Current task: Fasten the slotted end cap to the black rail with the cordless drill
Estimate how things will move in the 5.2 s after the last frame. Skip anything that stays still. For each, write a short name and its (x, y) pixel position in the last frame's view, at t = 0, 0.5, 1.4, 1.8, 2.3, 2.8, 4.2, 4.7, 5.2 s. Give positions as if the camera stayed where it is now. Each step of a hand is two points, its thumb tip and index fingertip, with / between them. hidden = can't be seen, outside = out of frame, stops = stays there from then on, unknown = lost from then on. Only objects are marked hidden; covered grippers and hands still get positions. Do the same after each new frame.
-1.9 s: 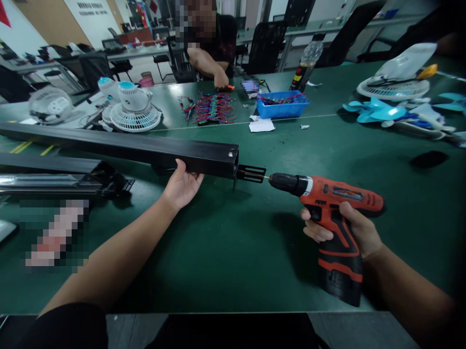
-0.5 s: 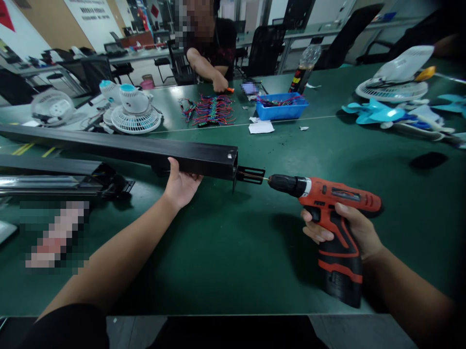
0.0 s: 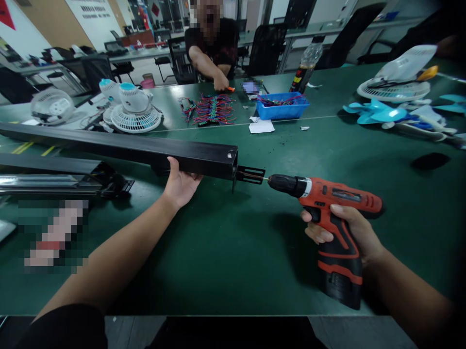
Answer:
right hand: (322, 204)/(308, 215) (333, 206)/(305, 210) (330, 205)/(309, 204) (328, 204)/(307, 202) (328, 205)/(306, 204) (330, 205)/(313, 212) (334, 205)/(302, 215) (335, 205)/(302, 212) (334, 204)/(309, 208)

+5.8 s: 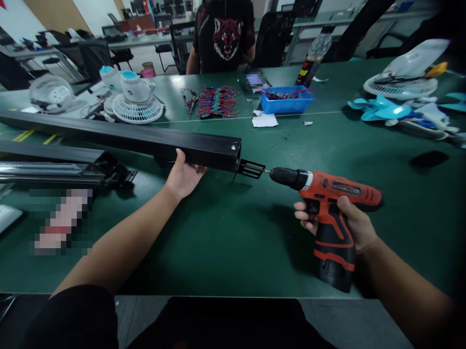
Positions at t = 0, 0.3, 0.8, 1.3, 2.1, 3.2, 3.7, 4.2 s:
right hand: (328, 195)/(304, 195) (331, 197)/(304, 198) (334, 198)/(307, 197) (336, 197)/(307, 196) (333, 198)/(309, 202) (334, 197)/(309, 202) (334, 196)/(311, 205) (332, 197)/(313, 205)

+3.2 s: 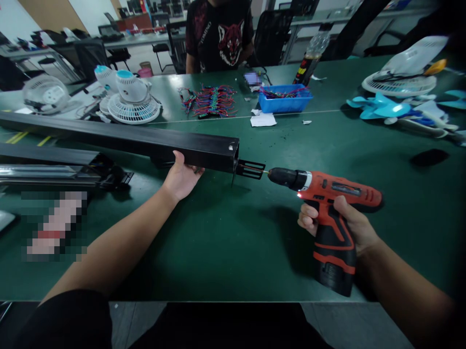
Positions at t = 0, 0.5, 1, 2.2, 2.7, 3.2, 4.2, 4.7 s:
right hand: (333, 198)/(308, 203) (334, 197)/(311, 205) (331, 198)/(312, 206) (316, 203)/(292, 198) (314, 204)/(298, 203) (313, 203)/(302, 208) (332, 201)/(309, 198) (326, 204)/(310, 205)

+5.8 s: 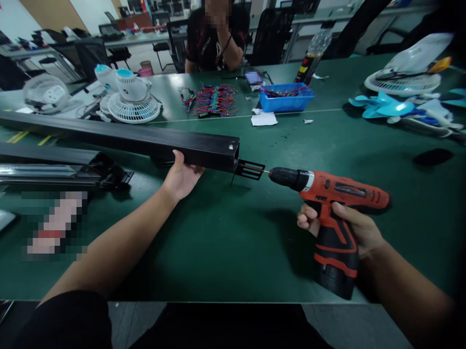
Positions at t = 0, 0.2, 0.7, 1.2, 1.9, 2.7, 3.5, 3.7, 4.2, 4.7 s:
right hand: (328, 203)/(310, 205) (327, 202)/(312, 205) (326, 202)/(312, 206) (328, 198)/(293, 205) (321, 198)/(297, 201) (322, 199)/(308, 200) (323, 201)/(306, 196) (321, 199)/(306, 195) (326, 199)/(309, 198) (321, 203)/(299, 206)

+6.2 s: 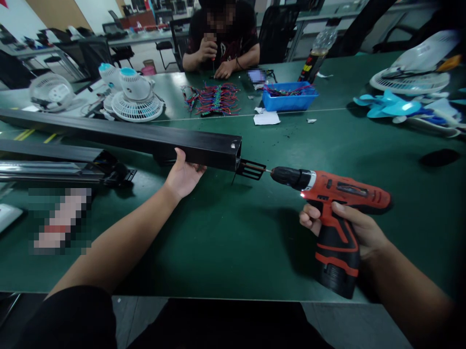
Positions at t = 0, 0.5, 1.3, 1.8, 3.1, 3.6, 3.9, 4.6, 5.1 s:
orange and black cordless drill: (337, 207) (338, 208) (335, 206) (335, 206) (349, 208) (351, 209) (350, 202) (366, 198) (396, 209)
right hand: (324, 202)/(314, 207) (322, 200)/(309, 202) (322, 197)/(296, 205) (321, 197)/(305, 211) (341, 198)/(312, 204) (343, 199)/(312, 201) (344, 187)/(320, 185) (362, 182)/(359, 174) (383, 206)/(395, 200)

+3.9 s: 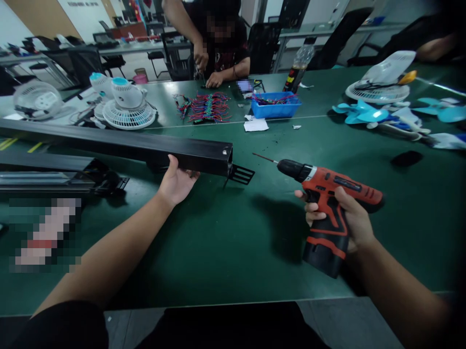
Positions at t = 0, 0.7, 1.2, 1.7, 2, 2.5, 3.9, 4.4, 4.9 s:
orange and black cordless drill: (329, 202) (346, 197) (372, 206) (368, 203) (368, 208) (368, 208) (368, 208) (372, 201) (407, 202)
left hand: (164, 149)/(185, 151) (171, 148)/(189, 154) (169, 148)/(187, 153) (168, 148)/(186, 153) (167, 148)/(187, 153) (169, 148)/(188, 153) (168, 148)/(188, 152) (182, 152)/(195, 157) (192, 152)/(202, 161)
right hand: (328, 188)/(307, 187) (344, 182)/(341, 175) (364, 205)/(374, 199) (363, 204)/(381, 212) (314, 189)/(324, 186) (231, 173)/(239, 160) (278, 188)/(291, 184) (354, 206)/(364, 210) (374, 194)/(351, 202)

